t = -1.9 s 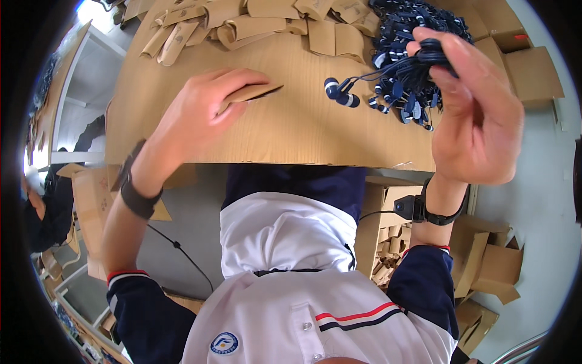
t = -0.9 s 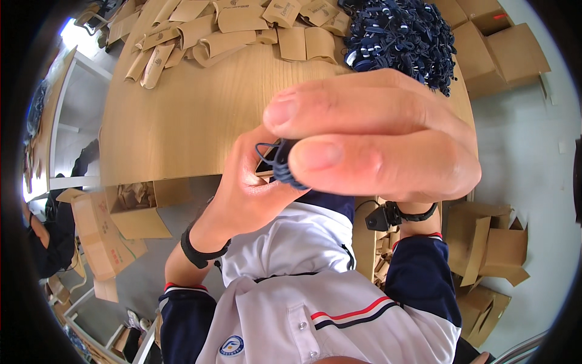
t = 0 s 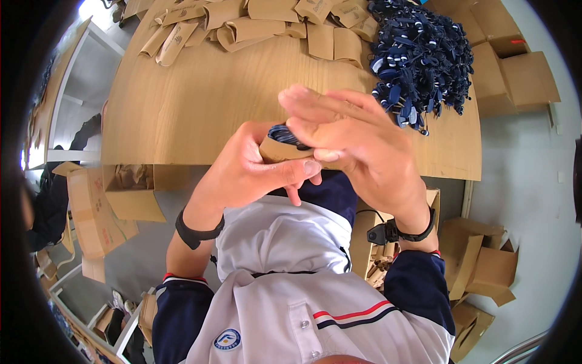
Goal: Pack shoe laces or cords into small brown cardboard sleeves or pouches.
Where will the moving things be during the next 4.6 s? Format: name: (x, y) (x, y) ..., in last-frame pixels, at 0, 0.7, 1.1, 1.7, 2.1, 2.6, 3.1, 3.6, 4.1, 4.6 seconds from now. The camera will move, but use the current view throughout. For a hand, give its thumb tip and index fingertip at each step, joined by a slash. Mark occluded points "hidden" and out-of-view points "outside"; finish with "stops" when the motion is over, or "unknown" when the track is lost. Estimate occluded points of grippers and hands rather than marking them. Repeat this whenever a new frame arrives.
brown cardboard sleeve: (289, 149) (281, 117) (365, 85) (364, 119) (347, 153) (354, 172) (373, 108) (342, 155) (347, 127) (366, 150)
left hand: (312, 163)/(317, 150) (298, 118)/(319, 116) (363, 120)/(368, 77) (331, 180)/(365, 178) (335, 171)/(313, 147) (339, 169)/(348, 110) (338, 143)/(349, 137) (328, 163)/(359, 109) (339, 117)/(351, 106) (358, 138)/(361, 126)
right hand: (317, 146)/(306, 133) (332, 148)/(345, 105) (369, 135)/(382, 114) (353, 163)/(336, 81) (325, 179)/(314, 157) (315, 180)/(320, 141) (350, 126)/(345, 85) (362, 130)/(355, 114) (351, 138)/(360, 124) (370, 140)/(383, 109)

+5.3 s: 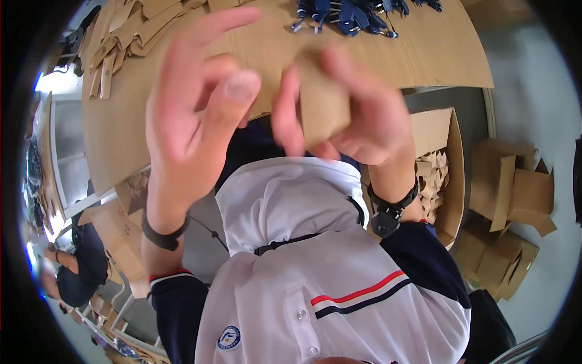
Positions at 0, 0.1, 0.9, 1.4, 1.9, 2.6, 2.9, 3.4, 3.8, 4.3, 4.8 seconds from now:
brown cardboard sleeve: (323, 100) (327, 65) (481, 132) hidden hidden hidden hidden hidden hidden hidden hidden
navy coiled earphone cord: hidden hidden hidden hidden outside outside outside outside outside outside (188, 62)
brown cardboard sleeve: outside outside outside outside outside outside outside outside outside (261, 52) (207, 79)
left hand: (276, 103)/(278, 69) (276, 86)/(272, 37) (233, 128)/(282, 90) unknown
right hand: (307, 126)/(269, 123) (314, 56)/(270, 70) (489, 151)/(484, 146) (422, 42)/(422, 26) outside outside outside outside unknown

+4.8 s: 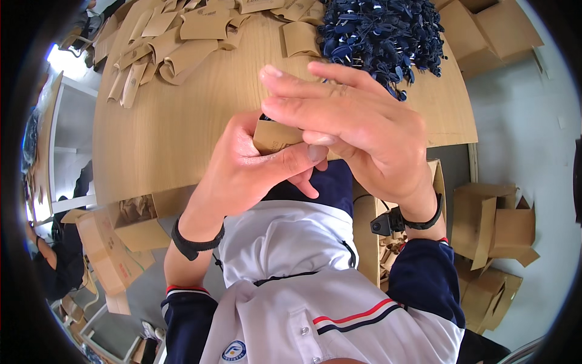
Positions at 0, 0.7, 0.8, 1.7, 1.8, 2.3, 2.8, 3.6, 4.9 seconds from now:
brown cardboard sleeve: (280, 136) (255, 116) (262, 106) (327, 136) (320, 136) (290, 140) hidden hidden (342, 231)
left hand: (320, 140)/(318, 129) (279, 118)/(300, 114) (254, 78)/(304, 76) (307, 211)/(314, 207) (313, 198)/(305, 164) (282, 134)/(279, 131) (345, 157)/(350, 134) (325, 121)/(320, 103) (350, 210)/(348, 212)
right hand: (309, 132)/(278, 106) (316, 130)/(331, 71) (300, 152)/(313, 98) (318, 184)/(288, 100) (319, 196)/(273, 133) (267, 159)/(273, 122) (363, 118)/(350, 93) (355, 123)/(349, 119) (344, 261)/(315, 233)

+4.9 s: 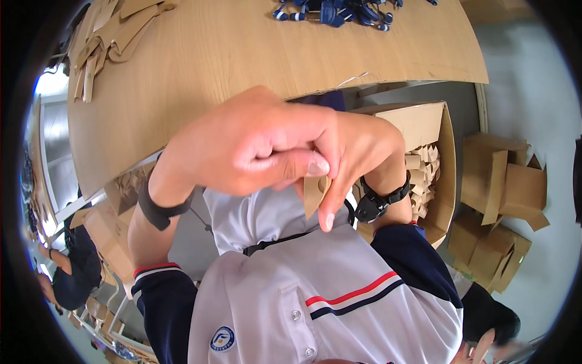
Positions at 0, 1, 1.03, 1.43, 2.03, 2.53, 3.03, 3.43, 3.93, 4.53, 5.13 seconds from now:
navy coiled earphone cord: hidden hidden hidden hidden outside outside outside hidden hidden (170, 84) hidden
brown cardboard sleeve: outside outside outside outside outside outside outside (195, 2) (255, 78) (218, 114) (217, 96)
left hand: (318, 161)/(316, 164) (279, 140)/(238, 48) (276, 139)/(235, 46) (219, 136)/(182, 24) outside outside outside (197, 26)/(205, 2) (292, 96)/(295, 74) (281, 111)/(288, 89) (261, 103)/(269, 85)
right hand: (321, 228)/(285, 193) (458, 130)/(474, 124) (454, 117)/(467, 110) outside unknown

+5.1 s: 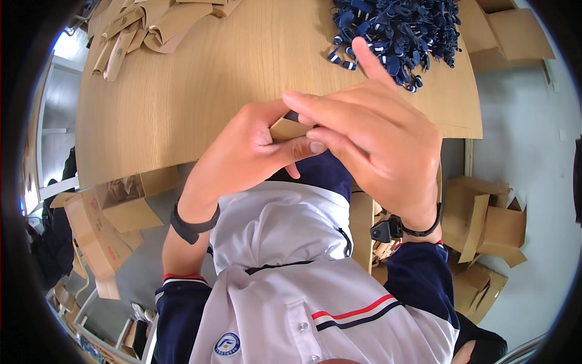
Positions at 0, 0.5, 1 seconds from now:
brown cardboard sleeve: (291, 127) (283, 74) (432, 99)
left hand: (324, 144)/(321, 124) (275, 41)/(320, 42) (322, 91)/(318, 43)
right hand: (325, 136)/(304, 117) (324, 128)/(343, 73) (386, 124)/(397, 86)

